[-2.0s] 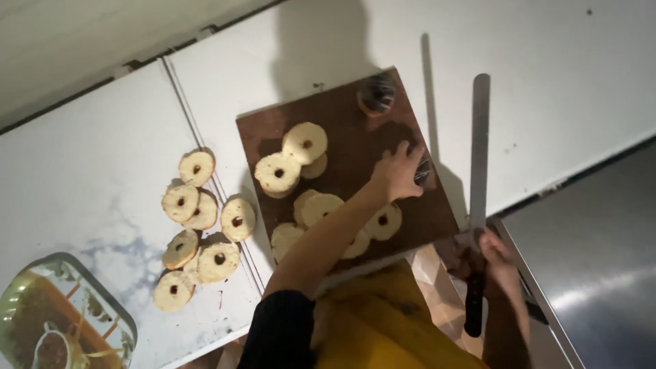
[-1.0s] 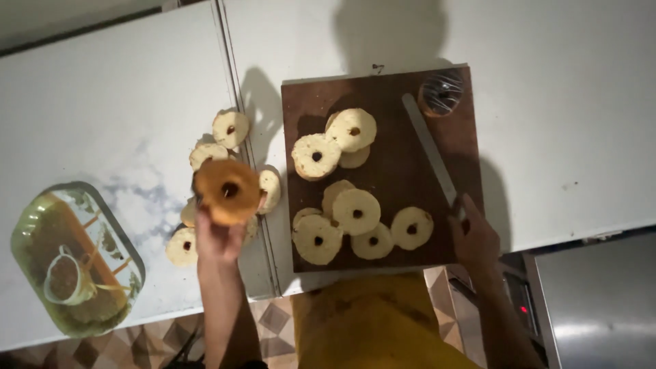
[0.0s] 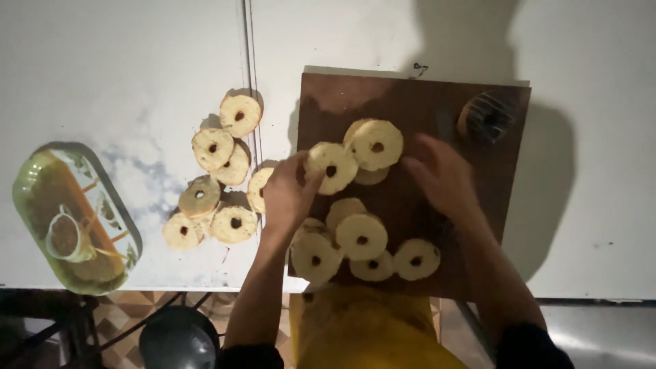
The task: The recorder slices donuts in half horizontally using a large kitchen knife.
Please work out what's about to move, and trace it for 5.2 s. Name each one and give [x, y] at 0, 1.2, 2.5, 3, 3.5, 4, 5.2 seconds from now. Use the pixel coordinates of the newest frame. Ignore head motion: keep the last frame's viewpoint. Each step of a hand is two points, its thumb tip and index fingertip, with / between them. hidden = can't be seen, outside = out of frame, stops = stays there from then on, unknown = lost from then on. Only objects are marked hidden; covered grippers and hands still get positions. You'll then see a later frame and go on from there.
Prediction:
split-open donut with joined halves: [353, 156] outside outside outside outside outside outside
left hand: [323, 174]/[303, 152] outside/[221, 326] outside/[235, 338] outside/[232, 344] outside/[224, 353] outside/[235, 338] outside/[221, 338]
right hand: [410, 163]/[426, 138] [234, 320]/[221, 266] outside outside outside outside outside

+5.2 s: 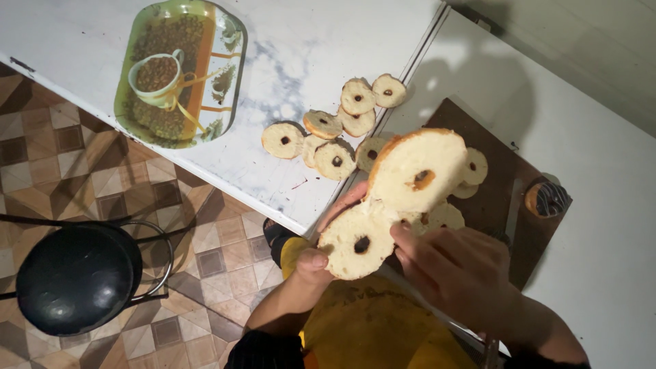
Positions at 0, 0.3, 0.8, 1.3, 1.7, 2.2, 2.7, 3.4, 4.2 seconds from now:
long knife with black handle: [508, 238] [508, 238] [508, 238] [508, 238] [508, 238] [508, 238] [508, 238] [563, 269] [589, 284]
chocolate-glazed donut with white stripes: [494, 251] [494, 251] [494, 251] [494, 251] [494, 251] [494, 251] [494, 251] [494, 251] [514, 261]
split-open donut with joined halves: [387, 207] [396, 206] [408, 214] [407, 213] [402, 206] [395, 201] [407, 225] [468, 168] [477, 171]
left hand: [324, 258]/[370, 187] [336, 254]/[379, 188] [354, 262]/[392, 195] [342, 250]/[394, 195] [332, 245]/[392, 185] [329, 235]/[385, 179] [374, 214]/[403, 205] [457, 151]/[451, 134] [490, 265]/[534, 261]
right hand: [397, 255]/[393, 235] [392, 253]/[390, 228] [398, 235]/[404, 224] [404, 246]/[412, 241] [423, 258]/[426, 250] [402, 298]/[409, 290] [454, 219]/[449, 204] [513, 194]/[519, 186] [494, 336]/[515, 324]

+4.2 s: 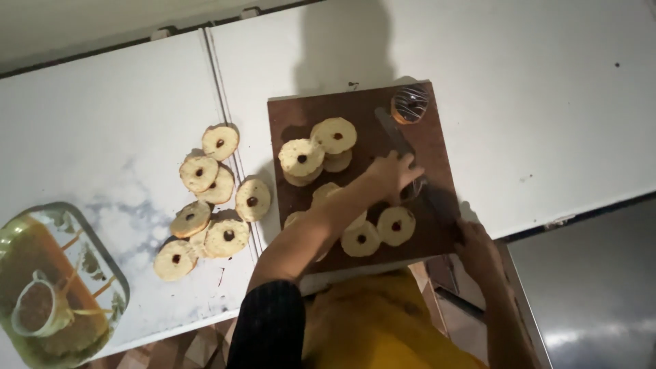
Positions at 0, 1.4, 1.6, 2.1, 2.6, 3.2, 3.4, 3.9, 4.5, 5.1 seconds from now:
long knife with black handle: [427, 192] [178, 302] [234, 268] [278, 237] [320, 200] [343, 186] [352, 181] [356, 170] [447, 148] [474, 142]
chocolate-glazed donut with white stripes: [409, 184] [239, 172] [214, 170] [247, 138] [286, 133] [318, 145] [311, 145] [305, 153] [292, 153] [292, 153]
left hand: [395, 205]/[421, 170] [245, 194]/[194, 156] [221, 192]/[162, 156] [248, 156]/[223, 130] [279, 133]/[277, 125] [296, 142]/[304, 141] [292, 142]/[300, 146] [277, 164]/[266, 148] [400, 129]/[388, 92] [404, 92]/[395, 84]
right hand: [456, 243]/[461, 219] [349, 249]/[323, 225] [364, 260]/[344, 234] [372, 242]/[353, 213] [380, 234]/[364, 202] [381, 212]/[374, 191] [386, 207]/[381, 187] [384, 211]/[377, 186] [434, 216]/[439, 191] [447, 224]/[450, 198]

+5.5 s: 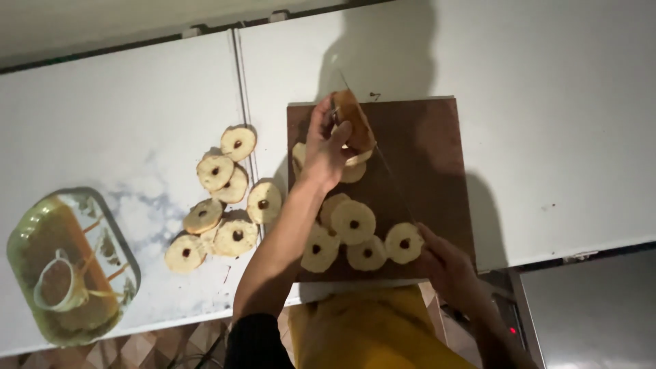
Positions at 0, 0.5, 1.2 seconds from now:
long knife with black handle: [398, 188] [384, 208] [362, 176]
chocolate-glazed donut with white stripes: [351, 121] [342, 137] [345, 148]
left hand: [350, 125]/[336, 98] [342, 147]/[333, 116] [343, 158]/[328, 116]
right hand: [426, 253]/[423, 226] [412, 261]/[405, 232] [394, 230]/[389, 201]

